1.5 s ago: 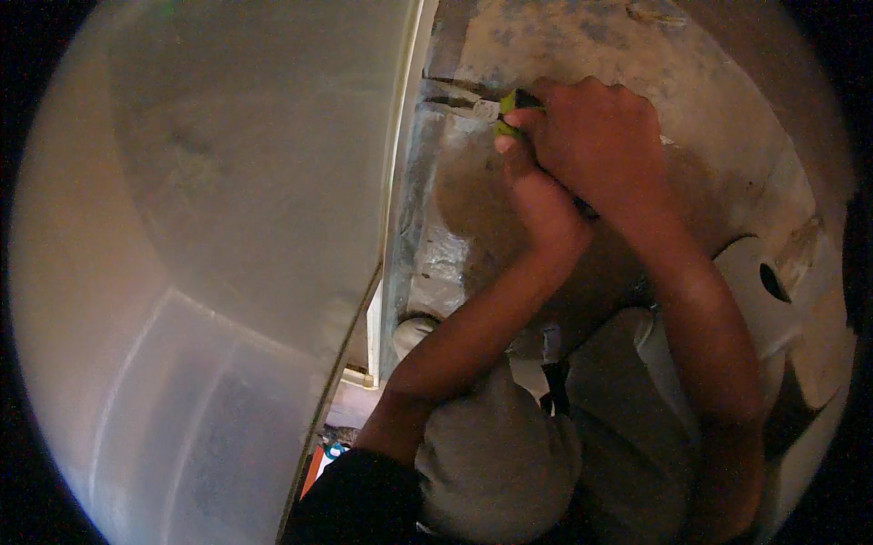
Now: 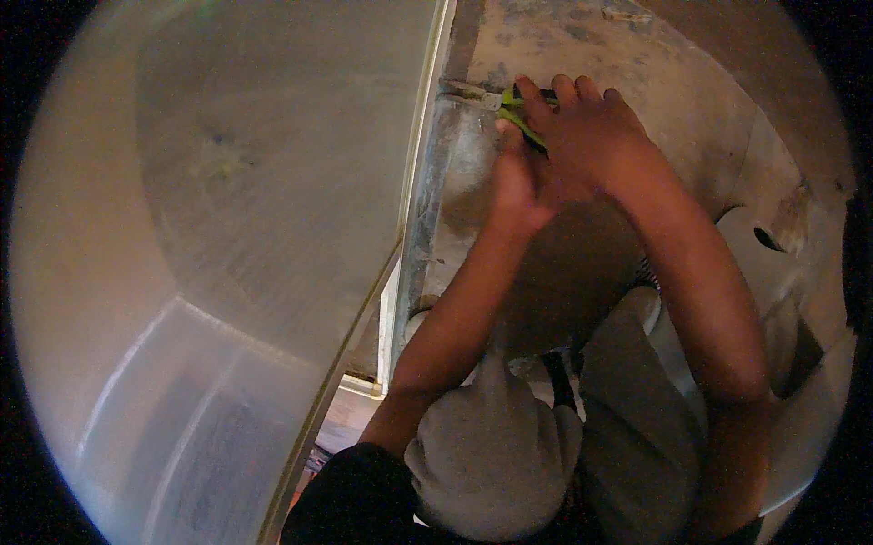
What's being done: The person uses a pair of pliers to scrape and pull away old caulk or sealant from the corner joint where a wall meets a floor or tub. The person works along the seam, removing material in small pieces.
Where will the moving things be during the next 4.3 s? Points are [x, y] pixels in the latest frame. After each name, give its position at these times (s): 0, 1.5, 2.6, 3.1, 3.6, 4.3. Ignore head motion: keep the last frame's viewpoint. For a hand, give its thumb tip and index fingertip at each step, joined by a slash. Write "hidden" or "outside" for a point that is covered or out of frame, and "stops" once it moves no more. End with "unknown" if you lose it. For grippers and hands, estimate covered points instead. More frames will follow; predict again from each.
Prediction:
green and black needle-nose pliers: [507, 105] [532, 141] [531, 130] [524, 122] [511, 109] [506, 96]
left hand: [510, 117]/[549, 103] [551, 124]/[574, 134] [531, 129]/[549, 131] [514, 119]/[542, 118] [500, 114]/[531, 134] [483, 94]/[530, 107]
right hand: [552, 165]/[531, 78] [555, 187]/[554, 148] [546, 164]/[555, 122] [555, 127]/[543, 115] [537, 122]/[532, 106] [553, 87]/[535, 124]

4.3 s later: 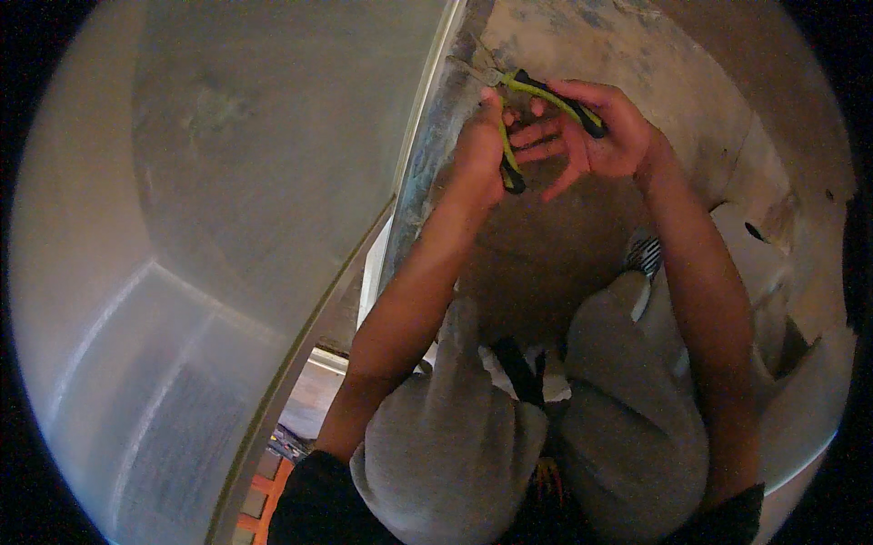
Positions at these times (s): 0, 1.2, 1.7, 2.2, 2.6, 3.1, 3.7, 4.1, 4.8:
green and black needle-nose pliers: [505, 89] [480, 114] [507, 114] [521, 102] [504, 110] [485, 109] [481, 106] [517, 106] [510, 98]
left hand: [482, 86]/[528, 103] [493, 99]/[511, 127] [519, 77]/[526, 105] [509, 95]/[532, 120] [480, 117]/[505, 126] [466, 140]/[484, 138] [469, 130]/[489, 140] [498, 135]/[516, 147] [489, 118]/[517, 135]
right hand: [554, 82]/[533, 117] [495, 120]/[490, 152] [517, 93]/[500, 117] [543, 140]/[516, 135] [526, 153]/[499, 151] [483, 114]/[474, 142] [486, 100]/[488, 135] [507, 119]/[502, 150] [511, 85]/[516, 134]

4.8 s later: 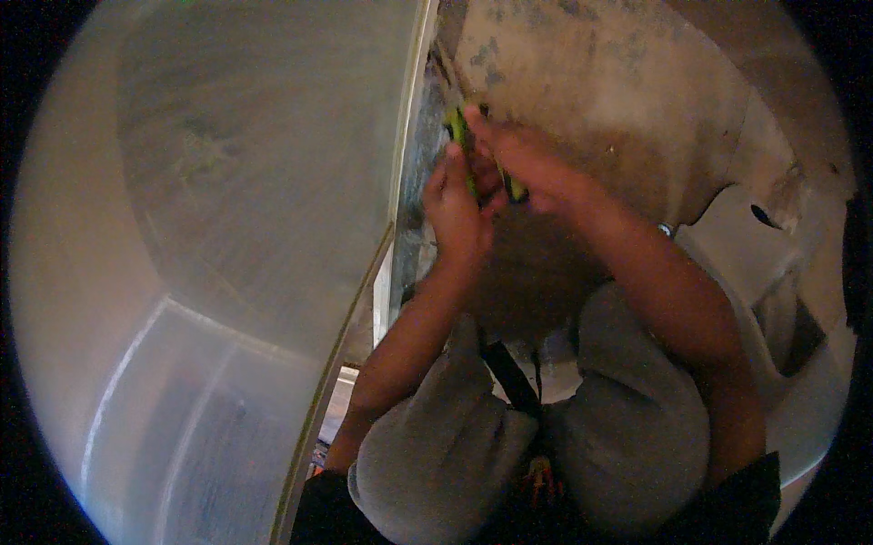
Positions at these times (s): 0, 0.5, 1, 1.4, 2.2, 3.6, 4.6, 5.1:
green and black needle-nose pliers: [462, 120] [460, 149] [463, 134] [460, 124] [467, 121] [515, 88] [516, 115] [472, 165]
thin strip of old white caulk: hidden hidden hidden hidden [441, 68] [495, 25] hidden hidden
left hand: [448, 142]/[475, 151] [456, 177]/[481, 180] [455, 159]/[479, 164] [455, 145]/[478, 153] [471, 135]/[479, 148] [554, 101]/[516, 100] [482, 124]/[479, 119] [463, 179]/[477, 174]
right hand: [460, 111]/[474, 151] [476, 140]/[479, 187] [477, 119]/[485, 168] [470, 107]/[470, 154] [483, 101]/[468, 144] [530, 68]/[487, 93] [509, 141]/[490, 118] [488, 197]/[468, 191]

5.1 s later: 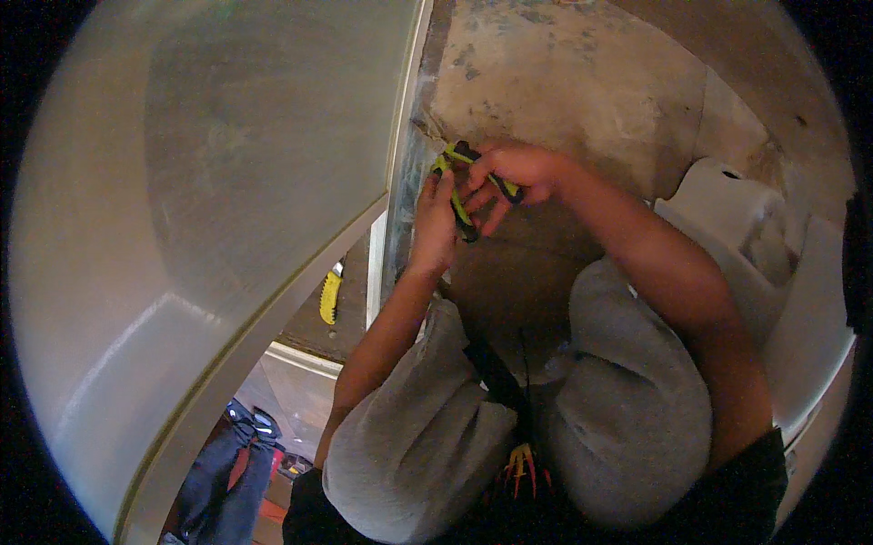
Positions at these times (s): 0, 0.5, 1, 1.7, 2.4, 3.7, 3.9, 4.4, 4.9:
green and black needle-nose pliers: [452, 157] [435, 167] [426, 171] [414, 194] [412, 177] [430, 147] [435, 155] [442, 145] [530, 39]
left hand: [444, 172]/[460, 168] [431, 184]/[455, 187] [429, 191]/[449, 199] [417, 216]/[433, 223] [409, 200]/[422, 215] [487, 206]/[422, 155] [488, 216]/[425, 153] [497, 213]/[429, 146] [584, 125]/[509, 47]
right hand: [468, 186]/[450, 184] [435, 157]/[435, 191] [421, 162]/[441, 193] [412, 187]/[434, 224] [400, 171]/[426, 201] [412, 141]/[422, 178] [419, 143]/[424, 181] [430, 128]/[429, 175] [518, 26]/[495, 60]

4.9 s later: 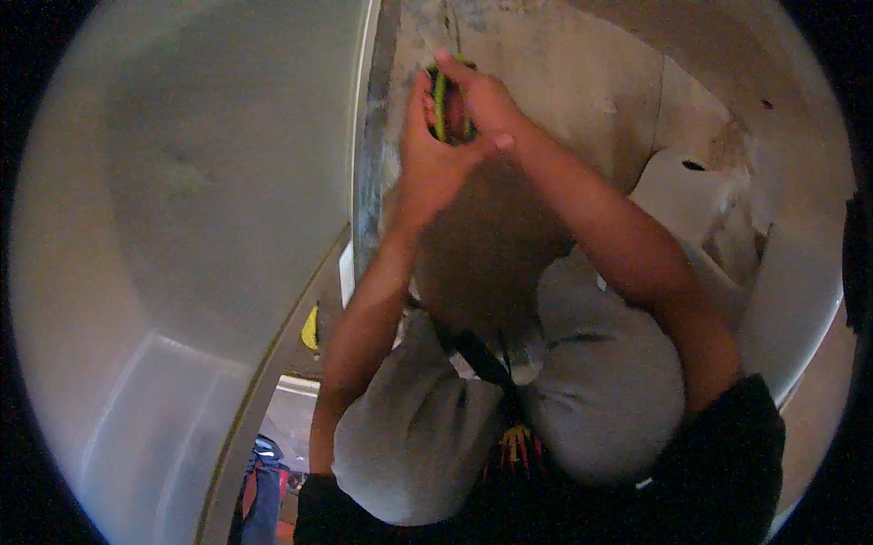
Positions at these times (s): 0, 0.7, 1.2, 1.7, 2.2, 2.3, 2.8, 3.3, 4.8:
green and black needle-nose pliers: [449, 71] [394, 190] [380, 176] [369, 175] [377, 180] [378, 182] [380, 179] [388, 167] [388, 221]
left hand: [505, 143]/[432, 82] [392, 214]/[399, 216] [376, 199]/[398, 207] [370, 199]/[389, 202] [374, 206]/[387, 203] [375, 209]/[387, 202] [387, 227]/[381, 215] [436, 211]/[385, 178] [385, 239]/[394, 251]
right hand: [438, 60]/[422, 94] [388, 180]/[399, 205] [366, 168]/[395, 179] [356, 166]/[380, 185] [362, 194]/[377, 194] [363, 201]/[376, 199] [359, 182]/[376, 205] [378, 156]/[381, 188] [391, 216]/[402, 236]

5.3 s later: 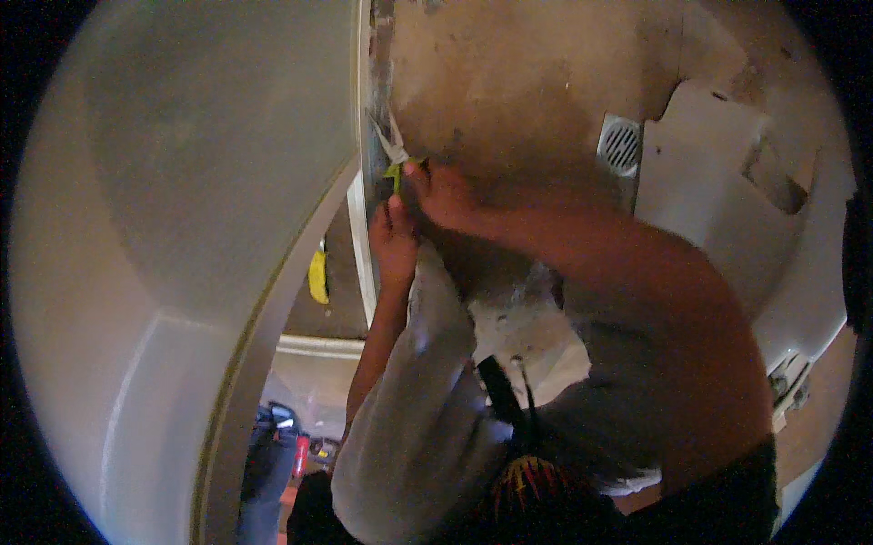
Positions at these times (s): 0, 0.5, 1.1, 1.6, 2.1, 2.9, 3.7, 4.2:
green and black needle-nose pliers: [401, 168] [402, 168] [395, 192] [389, 174] [390, 143] [459, 49] [401, 164] [402, 135]
left hand: [399, 193]/[413, 214] [384, 193]/[403, 202] [396, 210]/[413, 218] [394, 198]/[410, 201] [400, 158]/[410, 157] [469, 57]/[470, 81] [394, 194]/[414, 212] [409, 163]/[428, 169]
right hand: [406, 160]/[426, 170] [397, 164]/[397, 186] [400, 185]/[411, 198] [388, 183]/[399, 187] [388, 134]/[401, 147] [482, 41]/[462, 70] [403, 164]/[417, 176] [406, 146]/[419, 146]

